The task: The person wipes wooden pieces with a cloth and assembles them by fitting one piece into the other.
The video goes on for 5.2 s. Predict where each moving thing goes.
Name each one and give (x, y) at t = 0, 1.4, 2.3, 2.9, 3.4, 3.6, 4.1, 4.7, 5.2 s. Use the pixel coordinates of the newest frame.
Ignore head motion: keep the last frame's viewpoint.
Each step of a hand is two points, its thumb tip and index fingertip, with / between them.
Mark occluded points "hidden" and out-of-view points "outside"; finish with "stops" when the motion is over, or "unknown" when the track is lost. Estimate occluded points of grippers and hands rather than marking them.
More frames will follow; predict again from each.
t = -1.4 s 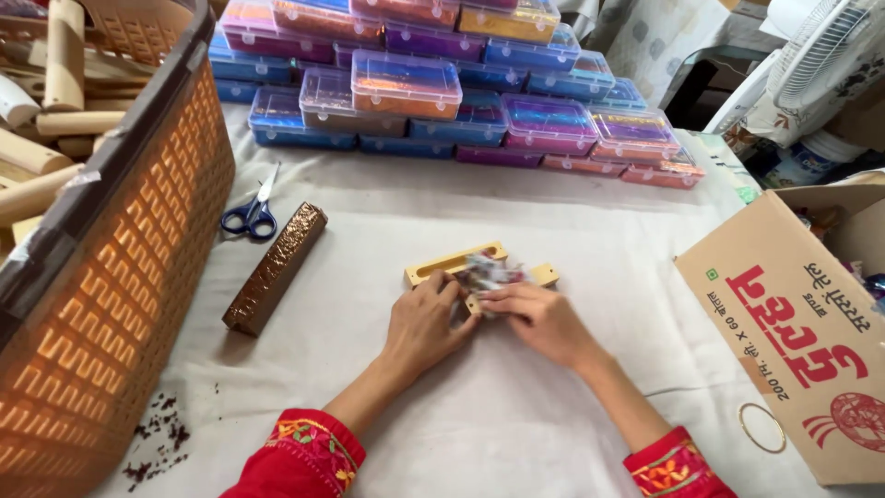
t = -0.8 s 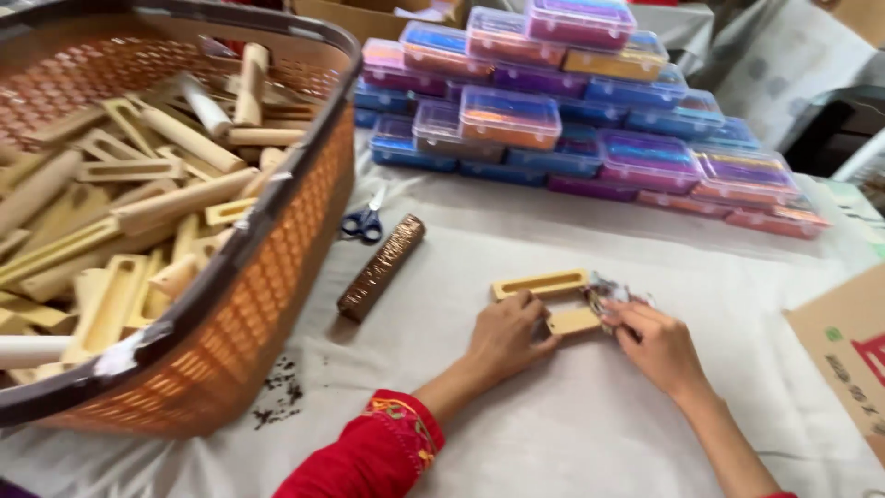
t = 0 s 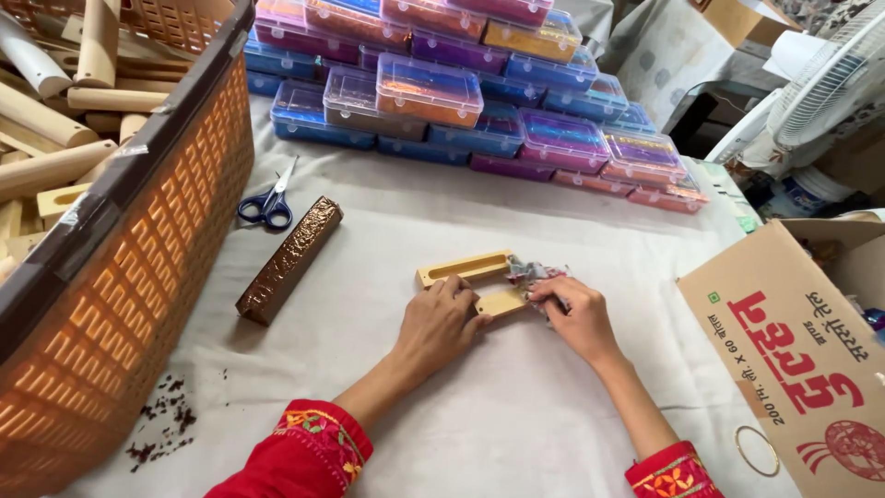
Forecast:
patterned wiping cloth: (534, 275) (501, 280) (514, 267) (502, 288) (529, 279) (522, 274) (531, 274) (488, 280) (507, 272)
grooved wooden piece: (509, 299) (526, 282) (508, 304) (510, 303) (505, 307) (506, 304) (505, 301) (529, 287) (517, 281)
left hand: (488, 318)/(471, 300) (475, 313)/(469, 268) (484, 324)/(485, 289) (476, 325)/(468, 272) (478, 326)/(467, 278) (478, 323)/(469, 277) (481, 320)/(472, 269) (480, 316)/(468, 284) (470, 309)/(467, 284)
right hand: (542, 302)/(533, 294) (504, 318)/(484, 300) (537, 302)/(520, 287) (510, 319)/(498, 298) (530, 308)/(519, 292) (539, 295)/(530, 272) (536, 307)/(519, 291) (501, 320)/(481, 298) (509, 307)/(490, 287)

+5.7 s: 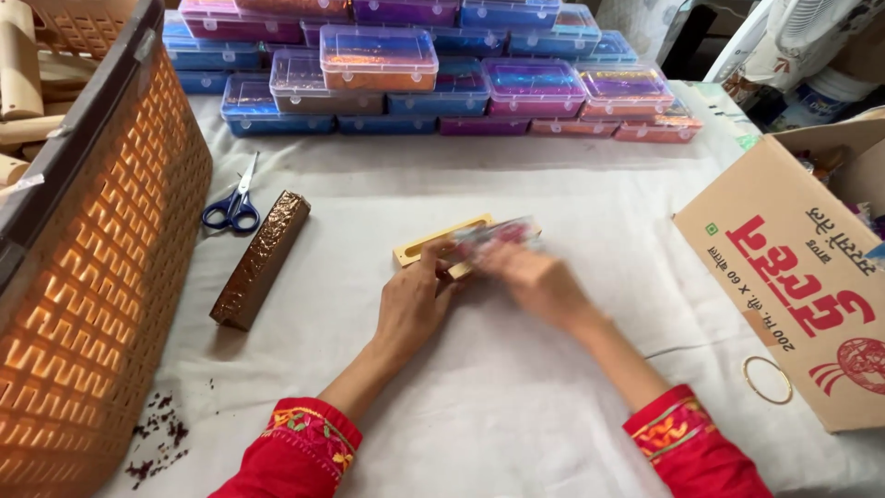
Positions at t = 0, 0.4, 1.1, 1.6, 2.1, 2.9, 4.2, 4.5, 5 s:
patterned wiping cloth: (495, 238) (495, 245) (518, 240) (600, 232) (472, 274) (517, 251) (532, 243) (500, 271) (495, 276)
grooved wooden piece: (487, 257) (485, 273) (484, 271) (500, 268) (514, 272) (493, 284) (497, 274) (524, 273) (520, 274)
left hand: (454, 287)/(447, 246) (459, 282)/(442, 253) (457, 283)/(434, 254) (462, 286)/(462, 267) (465, 302)/(453, 260) (476, 305)/(462, 269) (458, 292)/(463, 278) (489, 311)/(475, 268) (484, 309)/(470, 258)
right hand: (511, 274)/(486, 268) (506, 281)/(481, 267) (530, 262)/(513, 251) (627, 233)/(614, 223) (483, 300)/(463, 288) (522, 281)/(505, 269) (546, 263)/(534, 251) (513, 294)/(503, 284) (512, 294)/(497, 281)

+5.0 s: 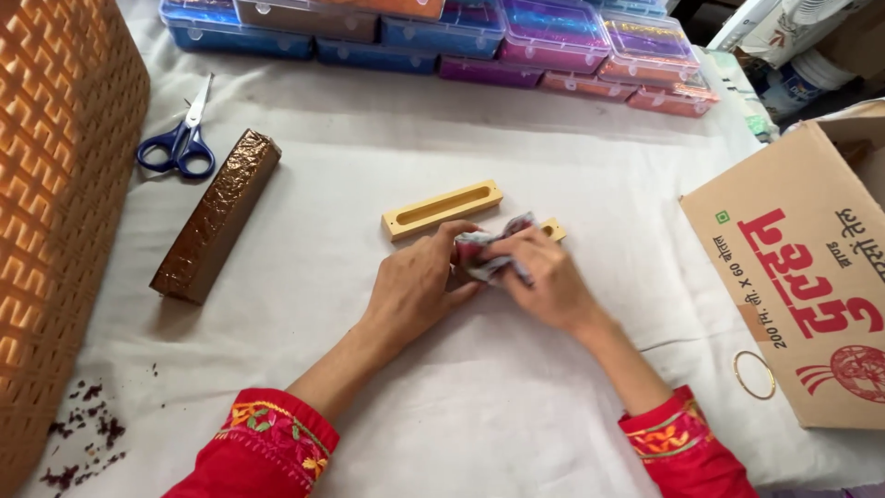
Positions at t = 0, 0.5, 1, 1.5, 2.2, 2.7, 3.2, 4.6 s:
patterned wiping cloth: (491, 248) (504, 239) (522, 230) (527, 229) (552, 204) (558, 208) (548, 202) (521, 241)
grooved wooden piece: (517, 246) (490, 262) (493, 261) (495, 260) (506, 247) (444, 213) (453, 206) (494, 247)
grooved wooden piece: (441, 209) (441, 209) (441, 209) (441, 209) (441, 209) (410, 174) (402, 172) (402, 172)
left hand: (477, 284)/(466, 227) (478, 285)/(463, 229) (479, 284)/(462, 230) (478, 284)/(460, 233) (476, 282)/(459, 249) (385, 203)/(362, 175) (427, 235)/(418, 204) (477, 277)/(461, 217)
right hand: (508, 268)/(493, 254) (523, 266)/(508, 255) (537, 253)/(522, 245) (540, 250)/(531, 242) (579, 220)/(571, 209) (586, 223)/(578, 191) (561, 223)/(557, 199) (515, 244)/(519, 236)

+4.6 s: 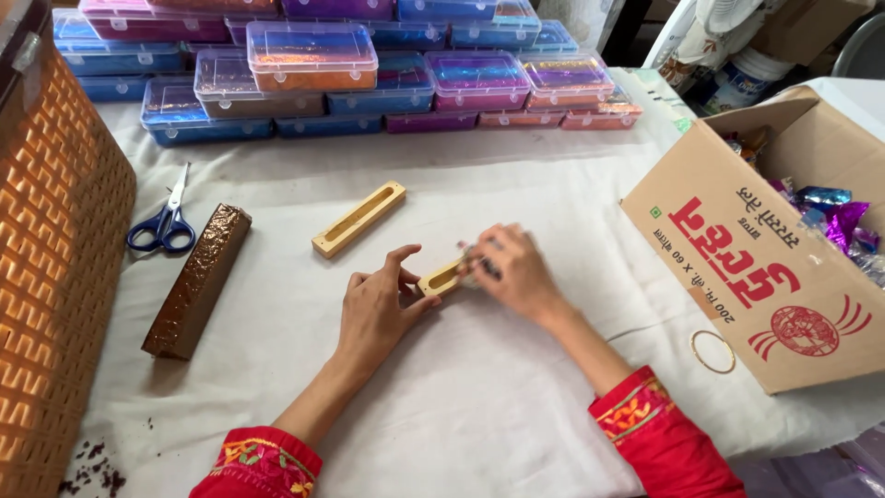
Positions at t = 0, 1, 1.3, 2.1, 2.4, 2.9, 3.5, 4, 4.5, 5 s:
patterned wiping cloth: (477, 263) (464, 266) (486, 260) (464, 270) (420, 275) (433, 276) (471, 256) (461, 259) (421, 273) (430, 269)
grooved wooden piece: (454, 273) (446, 275) (456, 272) (444, 278) (467, 251) (467, 252) (447, 269) (442, 274) (472, 253) (469, 257)
left hand: (440, 302)/(416, 249) (438, 302)/(415, 251) (439, 300)/(417, 250) (435, 303)/(414, 252) (425, 293)/(406, 243) stops
right hand: (472, 266)/(475, 259) (461, 281)/(459, 276) (487, 262)/(480, 257) (469, 274)/(460, 268) (449, 280)/(423, 266) (455, 290)/(432, 279) (482, 266)/(468, 255) (478, 272)/(464, 267) (452, 282)/(430, 271) (458, 292)/(427, 278)

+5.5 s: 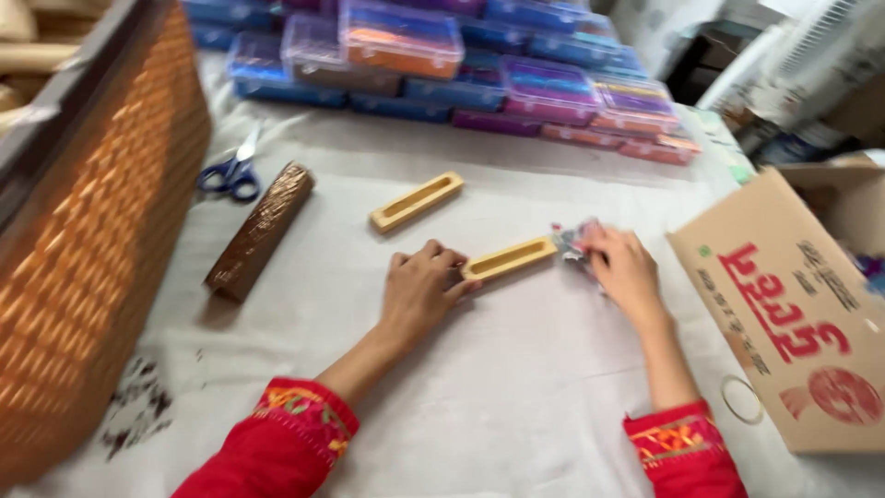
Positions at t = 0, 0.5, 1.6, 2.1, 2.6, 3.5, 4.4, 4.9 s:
patterned wiping cloth: (578, 245) (505, 254) (529, 255) (534, 254) (529, 249) (511, 256) (595, 233) (525, 245)
grooved wooden piece: (509, 259) (512, 258) (498, 268) (497, 266) (495, 262) (490, 266) (504, 257) (493, 258)
right hand: (591, 254)/(582, 245) (525, 273)/(509, 259) (536, 268)/(522, 237) (535, 264)/(527, 233) (541, 270)/(533, 250) (524, 269)/(513, 250) (599, 244)/(604, 231) (532, 265)/(531, 243)

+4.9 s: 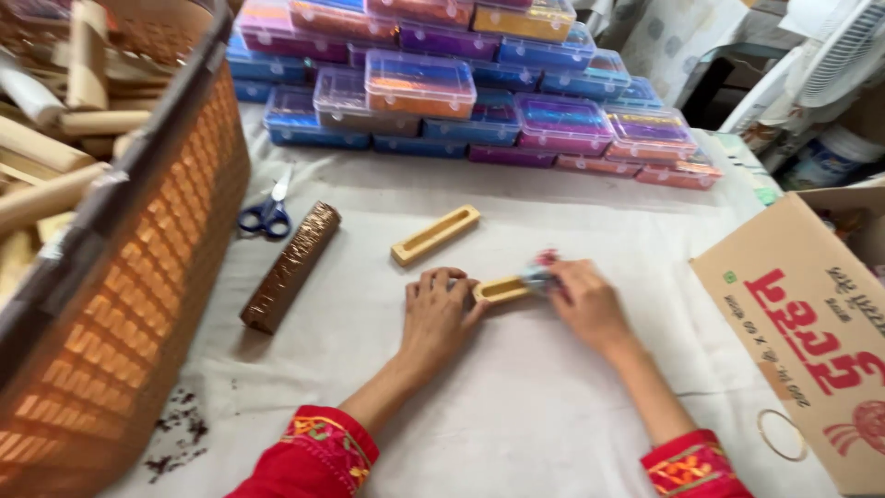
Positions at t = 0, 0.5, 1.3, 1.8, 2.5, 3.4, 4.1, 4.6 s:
patterned wiping cloth: (541, 274) (537, 272) (538, 269) (493, 279) (522, 268) (497, 281) (547, 267) (525, 280)
grooved wooden piece: (509, 288) (507, 288) (513, 289) (532, 278) (503, 284) (512, 282) (503, 288) (501, 298)
left hand: (486, 306)/(474, 287) (478, 307)/(470, 283) (484, 311)/(475, 282) (485, 312)/(473, 285) (475, 305)/(473, 281) (470, 304)/(464, 273) (477, 307)/(473, 278) (483, 318)/(468, 263)
right hand: (549, 293)/(547, 272) (560, 291)/(548, 278) (539, 285)/(549, 262) (512, 310)/(489, 290) (549, 287)/(513, 264) (514, 305)/(485, 284) (559, 281)/(544, 261) (533, 304)/(514, 280)

